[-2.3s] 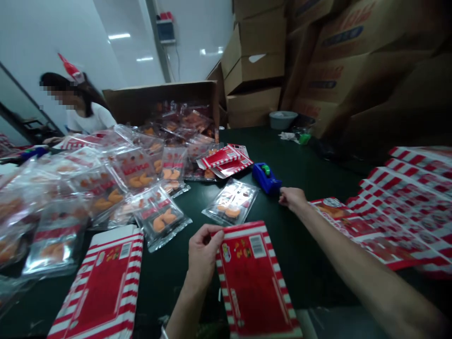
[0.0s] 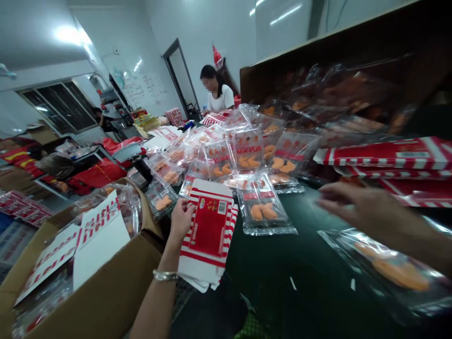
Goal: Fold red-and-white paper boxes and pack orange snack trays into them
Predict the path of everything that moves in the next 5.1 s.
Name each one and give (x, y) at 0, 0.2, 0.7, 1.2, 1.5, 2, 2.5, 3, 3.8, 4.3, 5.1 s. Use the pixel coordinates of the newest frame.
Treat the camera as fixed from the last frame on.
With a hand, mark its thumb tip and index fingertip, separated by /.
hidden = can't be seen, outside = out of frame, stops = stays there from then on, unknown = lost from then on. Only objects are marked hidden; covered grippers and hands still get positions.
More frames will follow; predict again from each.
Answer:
red-and-white paper box: (208, 227) (273, 265) outside outside outside outside outside outside outside outside outside
left hand: (198, 205)/(195, 203) (233, 224)/(227, 215) (322, 295)/(323, 288) (304, 294)/(296, 270) (366, 327)/(326, 265) (328, 298)/(320, 257) outside (367, 322)/(360, 315) outside/(369, 310) (386, 337)/(369, 313) (384, 317)/(349, 270)
right hand: (299, 211)/(298, 206) (278, 248)/(264, 232) (357, 338)/(345, 319) outside/(387, 291) (409, 324)/(397, 277) outside/(396, 325) outside outside/(377, 292) outside/(419, 284) outside/(436, 298) outside

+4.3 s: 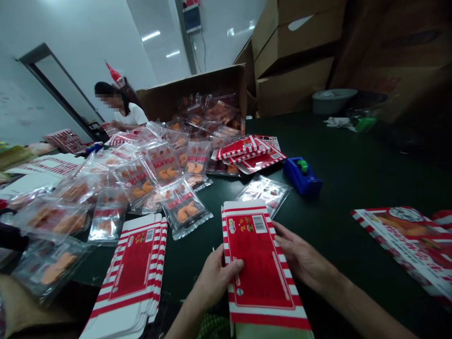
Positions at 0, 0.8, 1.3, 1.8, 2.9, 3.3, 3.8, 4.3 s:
red-and-white paper box: (258, 264) (270, 286) (283, 303) (284, 311) (300, 329) (300, 331) (302, 338) outside
left hand: (245, 252)/(244, 244) (246, 241)/(237, 225) (254, 240)/(255, 245) (254, 239)/(249, 236) (269, 257)/(268, 238) (268, 257)/(270, 251) (278, 266)/(276, 248) (271, 263)/(264, 260)
right hand: (273, 234)/(264, 216) (280, 238)/(277, 220) (297, 247)/(294, 250) (294, 244)/(294, 249) (310, 266)/(310, 276) (292, 257)/(293, 267) (303, 264)/(302, 274) (321, 274)/(305, 263)

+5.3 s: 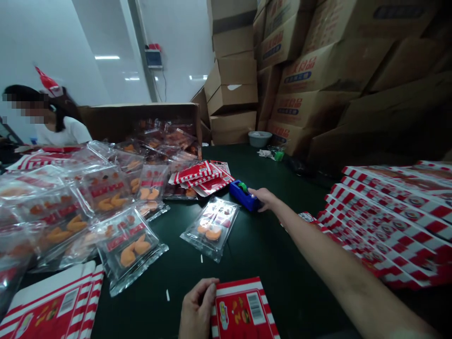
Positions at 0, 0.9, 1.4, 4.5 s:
red-and-white paper box: (242, 315) (246, 313) (217, 233) (188, 161)
red-and-white paper box: (42, 309) (42, 309) (42, 309) (199, 285)
left hand: (216, 281)/(219, 285) (207, 268)/(207, 270) (242, 306)/(271, 317) (172, 302)/(177, 286)
right hand: (250, 190)/(251, 191) (255, 189)/(252, 193) (280, 277)/(286, 304) (175, 288)/(174, 275)

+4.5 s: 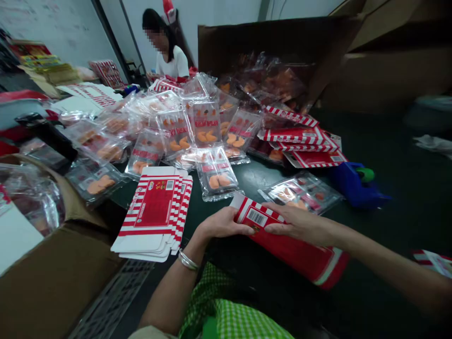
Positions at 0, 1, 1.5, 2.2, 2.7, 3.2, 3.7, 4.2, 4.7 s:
red-and-white paper box: (290, 240) (290, 239) (293, 257) (297, 287) (299, 300) (299, 317) (303, 316) (303, 317) (294, 281)
left hand: (256, 234)/(257, 225) (283, 227)/(271, 210) (282, 235)/(273, 216) (284, 228)/(279, 222) (285, 232)/(280, 230) (296, 244)/(289, 245) (301, 242)/(301, 243) (297, 247)/(298, 245) (294, 238)/(286, 240)
right hand: (263, 227)/(257, 216) (312, 219)/(290, 200) (318, 240)/(301, 225) (333, 264)/(317, 236) (343, 261)/(341, 270) (338, 269)/(339, 272) (352, 272)/(333, 268) (354, 276)/(334, 271) (375, 215)/(365, 212)

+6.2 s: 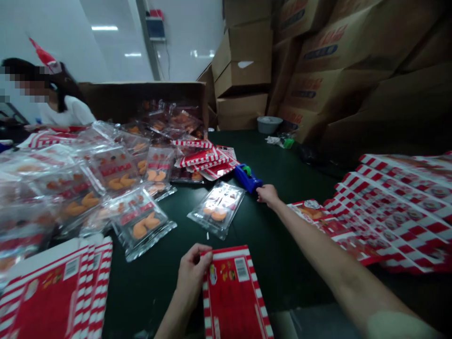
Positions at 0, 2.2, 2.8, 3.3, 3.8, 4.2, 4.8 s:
red-and-white paper box: (233, 297) (157, 143) stops
red-and-white paper box: (46, 301) (47, 316) (199, 276) (211, 278) (220, 261) (200, 257) (216, 257)
left hand: (215, 250)/(211, 253) outside (157, 270)/(139, 241) (167, 272)/(177, 266) (152, 267)/(154, 259) (203, 266)/(189, 250) (196, 249)/(198, 238)
right hand: (255, 182)/(254, 184) (167, 177)/(169, 171) (185, 273)/(193, 278) (181, 274)/(177, 244) (199, 239)/(197, 227) (207, 236)/(197, 220) (230, 237)/(221, 224)

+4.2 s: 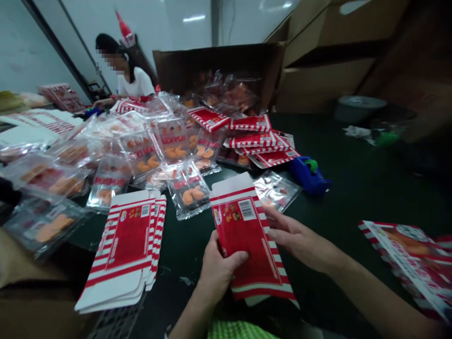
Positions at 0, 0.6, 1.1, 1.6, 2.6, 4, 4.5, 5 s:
red-and-white paper box: (247, 240) (265, 247) (278, 265) (289, 298) (303, 329) hidden (289, 274) (291, 292)
left hand: (252, 250)/(234, 229) (247, 233)/(246, 222) (254, 232)/(244, 210) (254, 233)/(257, 237) (280, 248)/(277, 256) unknown
right hand: (265, 225)/(249, 204) (289, 234)/(273, 216) (299, 242)/(293, 214) (310, 246)/(300, 250) (316, 261)/(320, 268) (324, 170)/(324, 169) (328, 175)/(324, 176) (326, 176)/(322, 177)

